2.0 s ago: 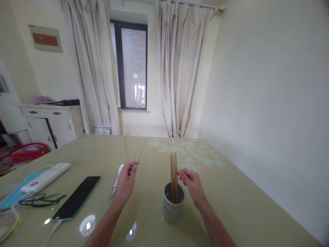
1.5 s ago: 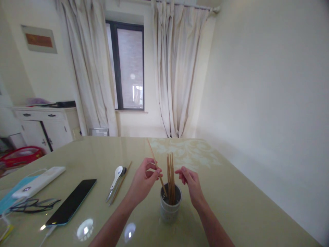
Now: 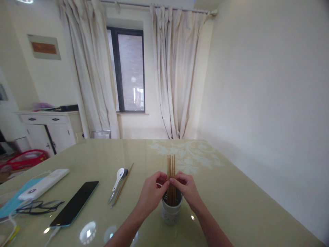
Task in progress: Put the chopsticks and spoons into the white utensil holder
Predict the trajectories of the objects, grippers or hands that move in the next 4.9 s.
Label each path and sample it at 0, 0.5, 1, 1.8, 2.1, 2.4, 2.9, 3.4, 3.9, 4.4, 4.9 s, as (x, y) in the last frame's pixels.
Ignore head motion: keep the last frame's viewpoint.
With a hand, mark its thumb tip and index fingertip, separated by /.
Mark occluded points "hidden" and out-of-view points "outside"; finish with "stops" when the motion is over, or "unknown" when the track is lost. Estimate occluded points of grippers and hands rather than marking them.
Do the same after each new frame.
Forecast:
white ceramic spoon: (119, 177) (119, 177) (119, 177) (119, 177) (119, 177) (119, 177) (119, 177) (119, 177) (120, 175) (135, 161) (178, 180)
wooden chopstick: (124, 183) (124, 183) (129, 171) (183, 182) (196, 170) (182, 176) (175, 178) (175, 178) (175, 168) stops
left hand: (170, 181)/(169, 181) (171, 181)/(169, 180) (126, 177)/(127, 178) (166, 197)/(170, 195) (170, 206)/(162, 176) (176, 210)/(167, 176) (177, 209)/(169, 176) (158, 183)/(157, 170) (120, 179)/(117, 183) (131, 166)/(132, 166) (171, 202)/(166, 180)
right hand: (169, 178)/(171, 185) (170, 178)/(174, 186) (179, 171)/(176, 184) (180, 185)/(176, 184) (206, 166)/(202, 169) (185, 167)/(180, 165) (177, 173)/(177, 183) (173, 175)/(176, 185) (181, 169)/(176, 179) (193, 170)/(189, 163) (188, 173)/(186, 173)

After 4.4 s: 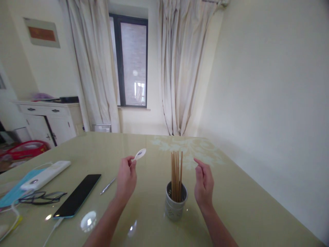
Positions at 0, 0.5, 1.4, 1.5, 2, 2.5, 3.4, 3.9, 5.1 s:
white ceramic spoon: (138, 156) (186, 177) (174, 189) stops
large metal spoon: (109, 185) (109, 185) (109, 185) (109, 185) (121, 171) (148, 170) (190, 169) (168, 178) (169, 179)
slim metal spoon: (125, 178) (125, 178) (125, 178) (125, 178) (129, 171) (151, 175) (152, 173) (150, 174) (191, 166)
left hand: (134, 161)/(134, 161) (175, 198)/(170, 177) (167, 195)/(168, 175) (150, 171)/(154, 170) (129, 174)/(129, 173) (145, 172)/(148, 172) (151, 172)/(153, 169) (144, 179)/(144, 182) (173, 197)/(166, 169)
right hand: (197, 167)/(193, 160) (193, 171)/(190, 170) (172, 182)/(170, 180) (173, 182)/(170, 180) (173, 183)/(170, 180) (174, 181)/(172, 177) (201, 167)/(195, 173) (171, 173)/(171, 179) (199, 152)/(196, 158)

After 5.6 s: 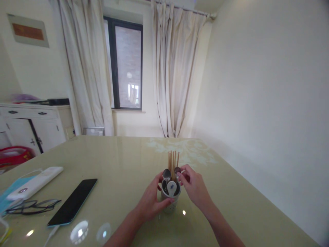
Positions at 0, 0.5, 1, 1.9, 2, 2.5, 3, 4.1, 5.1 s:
white utensil holder: (170, 197) (170, 196) (173, 194) (195, 166) stops
white ceramic spoon: (172, 189) (172, 188) (174, 186) (197, 160) stops
large metal spoon: (167, 179) (167, 178) (169, 176) (194, 153) stops
slim metal spoon: (177, 175) (178, 174) (180, 172) (203, 152) stops
bunch of wooden chopsticks: (173, 167) (173, 166) (175, 165) (199, 147) stops
left hand: (172, 199)/(166, 173) (173, 206)/(170, 183) (171, 206)/(172, 189) (164, 195)/(165, 193) (164, 195)/(165, 193) (167, 196)/(172, 194) unknown
right hand: (178, 173)/(178, 173) (179, 174)/(177, 175) (168, 198)/(177, 180) (191, 164)/(200, 159) (191, 164)/(200, 160) (160, 192)/(159, 177) (150, 210)/(151, 191) (155, 209)/(153, 194) (191, 165)/(198, 161)

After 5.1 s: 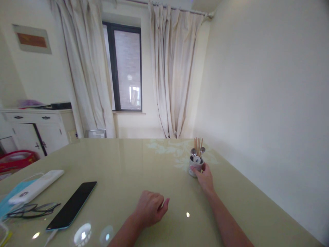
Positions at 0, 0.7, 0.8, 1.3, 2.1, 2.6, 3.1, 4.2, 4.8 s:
white utensil holder: (195, 167) (166, 186) (164, 188) (163, 197) (166, 206) stops
white ceramic spoon: (197, 161) (167, 180) (165, 182) (163, 190) (167, 197) stops
large metal spoon: (193, 154) (162, 171) (159, 173) (158, 180) (161, 187) stops
slim metal spoon: (202, 152) (172, 166) (170, 167) (170, 174) (172, 181) stops
bunch of wooden chopsticks: (198, 148) (167, 160) (165, 161) (164, 167) (165, 174) stops
left hand: (167, 199)/(159, 209) (164, 188)/(156, 171) (164, 189)/(156, 171) (166, 198)/(163, 180) (154, 182)/(160, 180) (159, 178)/(159, 183) (163, 183)/(161, 183) (162, 182)/(161, 182) (164, 183)/(165, 183)
right hand: (192, 166)/(199, 162) (162, 191)/(166, 171) (160, 194)/(163, 173) (176, 178)/(167, 178) (168, 183)/(168, 187) (167, 185)/(165, 188) (167, 185)/(167, 191) (167, 184)/(167, 191) (169, 180)/(170, 185)

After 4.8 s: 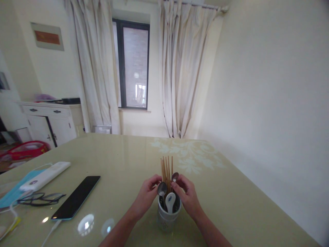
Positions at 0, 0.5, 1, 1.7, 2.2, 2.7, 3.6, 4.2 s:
white utensil holder: (169, 211) (169, 211) (169, 211) (169, 211) (169, 211) (169, 211) (169, 211) (163, 202)
white ceramic spoon: (170, 202) (170, 202) (170, 202) (170, 202) (170, 202) (170, 202) (170, 202) (164, 190)
large metal spoon: (162, 192) (162, 192) (162, 192) (162, 192) (162, 192) (162, 192) (162, 192) (172, 184)
slim metal spoon: (174, 181) (174, 182) (181, 185) (179, 184) (177, 183) (177, 182) (173, 181) (171, 174)
bunch of wooden chopsticks: (167, 174) (166, 174) (162, 170) (125, 166) (124, 180) (121, 182) (127, 167) (119, 184)
left hand: (167, 184)/(168, 184) (175, 183)/(176, 185) (170, 170)/(169, 173) (134, 156)/(132, 155) (134, 172)/(131, 173) (128, 174)/(126, 170) (128, 177)/(131, 168) (169, 203)/(168, 183)
right hand: (173, 182)/(172, 186) (171, 183)/(173, 190) (172, 184)/(172, 190) (171, 183)/(169, 188) (172, 183)/(170, 189) (172, 183)/(170, 189) (172, 183)/(167, 186) (172, 199)/(164, 184)

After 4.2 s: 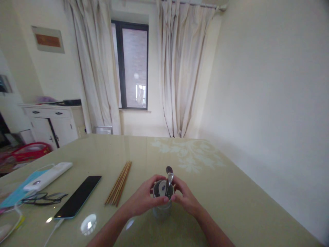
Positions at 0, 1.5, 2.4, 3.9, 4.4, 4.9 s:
white utensil holder: (162, 200) (157, 192) (151, 189) stops
white ceramic spoon: (162, 189) (152, 182) (152, 182) (152, 182) (152, 184) (120, 161)
large metal spoon: (170, 183) (135, 155) (117, 173) (109, 185) stops
slim metal spoon: (169, 172) (157, 169) (157, 169) (114, 177) (113, 174) (113, 174)
left hand: (169, 201)/(168, 182) (136, 149)/(137, 149) (116, 172)/(114, 175) (114, 170)/(112, 173) (152, 176)/(152, 178) (121, 150)/(119, 153)
right hand: (172, 197)/(164, 183) (158, 196)/(161, 174) (154, 195)/(154, 173) (153, 199)/(155, 177) stops

